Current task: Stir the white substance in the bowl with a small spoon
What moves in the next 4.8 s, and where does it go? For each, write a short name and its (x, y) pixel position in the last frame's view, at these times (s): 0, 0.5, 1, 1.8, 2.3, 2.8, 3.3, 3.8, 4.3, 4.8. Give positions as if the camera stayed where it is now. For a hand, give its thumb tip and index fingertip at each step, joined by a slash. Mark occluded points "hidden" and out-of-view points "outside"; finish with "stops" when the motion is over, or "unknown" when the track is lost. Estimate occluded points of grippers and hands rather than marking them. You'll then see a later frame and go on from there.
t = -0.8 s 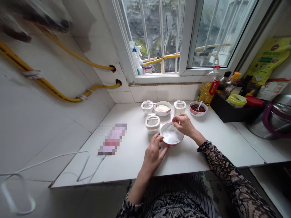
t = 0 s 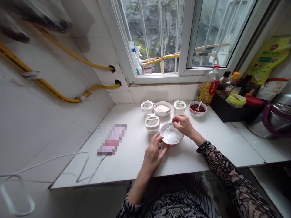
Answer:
small white plastic spoon: (171, 126) (171, 125) (158, 122) (171, 126) (172, 125) (171, 126) (170, 127) (171, 125) (166, 118) (165, 118)
right hand: (175, 122)/(172, 124) (177, 120)/(176, 120) (164, 121)/(162, 124) (175, 123)/(172, 125) (177, 121)/(175, 121) (175, 122)/(172, 124) (175, 123)/(172, 126) (177, 121)/(174, 121) (172, 115)/(171, 115) (173, 116)/(169, 117)

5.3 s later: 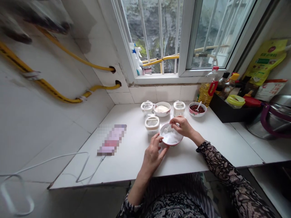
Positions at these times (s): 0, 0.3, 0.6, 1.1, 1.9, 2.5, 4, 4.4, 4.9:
small white plastic spoon: (169, 127) (170, 125) (169, 127) (171, 125) (161, 119) (169, 127) (160, 122) (164, 119) (168, 128)
right hand: (172, 124)/(169, 126) (173, 122)/(170, 124) (172, 124)/(169, 127) (176, 121)/(174, 122) (169, 118)/(166, 120) (173, 125)/(170, 127) (167, 119)/(165, 119) (171, 117)/(169, 118) (172, 125)/(169, 127)

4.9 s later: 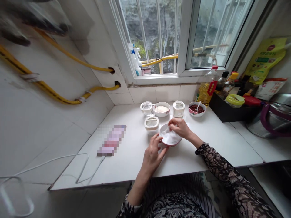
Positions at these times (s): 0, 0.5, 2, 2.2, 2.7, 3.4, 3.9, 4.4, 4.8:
small white plastic spoon: (168, 128) (170, 127) (171, 127) (173, 126) (172, 126) (171, 127) (171, 127) (171, 125) (164, 118)
right hand: (171, 125)/(169, 127) (175, 122)/(172, 123) (174, 123)/(172, 126) (176, 122)/(174, 125) (176, 122)/(174, 125) (174, 123)/(171, 126) (175, 123)/(171, 125) (177, 122)/(173, 123) (170, 116)/(168, 116)

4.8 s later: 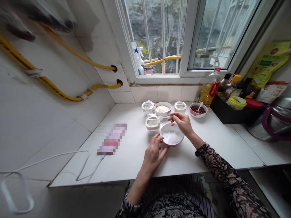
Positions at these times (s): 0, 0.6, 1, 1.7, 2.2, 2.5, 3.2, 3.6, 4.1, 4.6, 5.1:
small white plastic spoon: (165, 118) (173, 121) (171, 127) (171, 127) (171, 127) (171, 127) (158, 123) (172, 118) (175, 127) (172, 126) (170, 127)
right hand: (171, 116)/(169, 116) (178, 118)/(175, 119) (175, 124)/(171, 126) (177, 123)/(173, 124) (176, 124)/(173, 125) (176, 123)/(173, 124) (164, 122)/(160, 121) (178, 116)/(174, 116) (178, 123)/(175, 125) (176, 122)/(172, 125) (175, 124)/(171, 127)

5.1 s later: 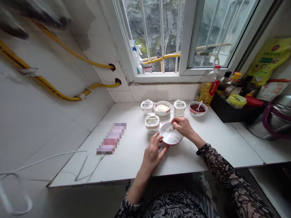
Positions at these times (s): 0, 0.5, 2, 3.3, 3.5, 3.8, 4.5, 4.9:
small white plastic spoon: (170, 127) (171, 125) (171, 126) (171, 125) (169, 123) (160, 121) (169, 127) (171, 125)
right hand: (174, 123)/(171, 126) (177, 121)/(174, 121) (174, 123)/(171, 125) (177, 121)/(173, 121) (176, 119)/(174, 119) (169, 117)/(167, 117) (172, 124)/(169, 126) (175, 121)/(173, 123)

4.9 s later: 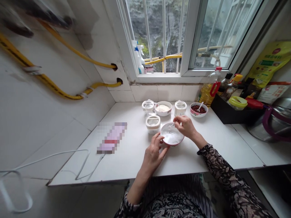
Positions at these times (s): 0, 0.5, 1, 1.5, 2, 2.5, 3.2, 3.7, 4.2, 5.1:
small white plastic spoon: (172, 125) (171, 126) (171, 127) (171, 126) (167, 121) (162, 118) (174, 127) (173, 126) (173, 125) (165, 116)
right hand: (176, 122)/(174, 124) (175, 124)/(172, 125) (175, 124)/(173, 125) (177, 123)/(174, 124) (172, 117)/(171, 118) (171, 117)/(167, 117) (176, 124)/(174, 127) (177, 123)/(174, 125) (178, 122)/(175, 123) (171, 115)/(169, 114)

